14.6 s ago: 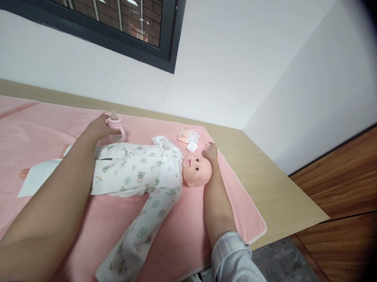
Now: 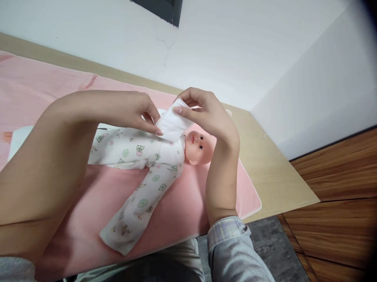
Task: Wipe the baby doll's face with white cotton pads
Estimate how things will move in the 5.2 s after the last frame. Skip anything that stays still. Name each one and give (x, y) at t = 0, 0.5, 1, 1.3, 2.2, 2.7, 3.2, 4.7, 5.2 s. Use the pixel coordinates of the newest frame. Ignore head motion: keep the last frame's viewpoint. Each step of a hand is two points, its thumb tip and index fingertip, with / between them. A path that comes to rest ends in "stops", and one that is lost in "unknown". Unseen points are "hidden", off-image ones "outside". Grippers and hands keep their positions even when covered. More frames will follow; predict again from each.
white cotton pad: (174, 121) (176, 119) (199, 113) (198, 124) (192, 125) stops
clear baby bottle with pink handles: (225, 115) (225, 115) (225, 115) (225, 115) (223, 121) (223, 121) (236, 84) (125, 94) (122, 97)
right hand: (172, 108)/(175, 108) (176, 93)/(183, 108) (207, 99)/(206, 104) (204, 117)/(206, 116) (219, 116)/(229, 109) (219, 121)/(227, 115) (216, 93)/(227, 84) (208, 123)/(210, 122) unknown

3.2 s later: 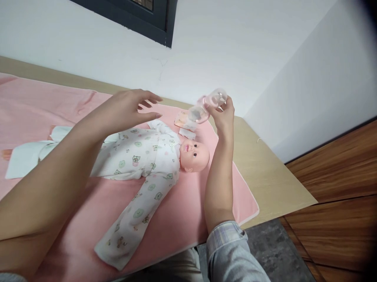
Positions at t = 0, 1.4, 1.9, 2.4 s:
clear baby bottle with pink handles: (207, 107) (122, 110) (120, 112) (118, 113)
left hand: (161, 114)/(160, 103) (138, 118)/(124, 107) unknown
right hand: (206, 105)/(216, 97) (202, 131)/(204, 130) unknown

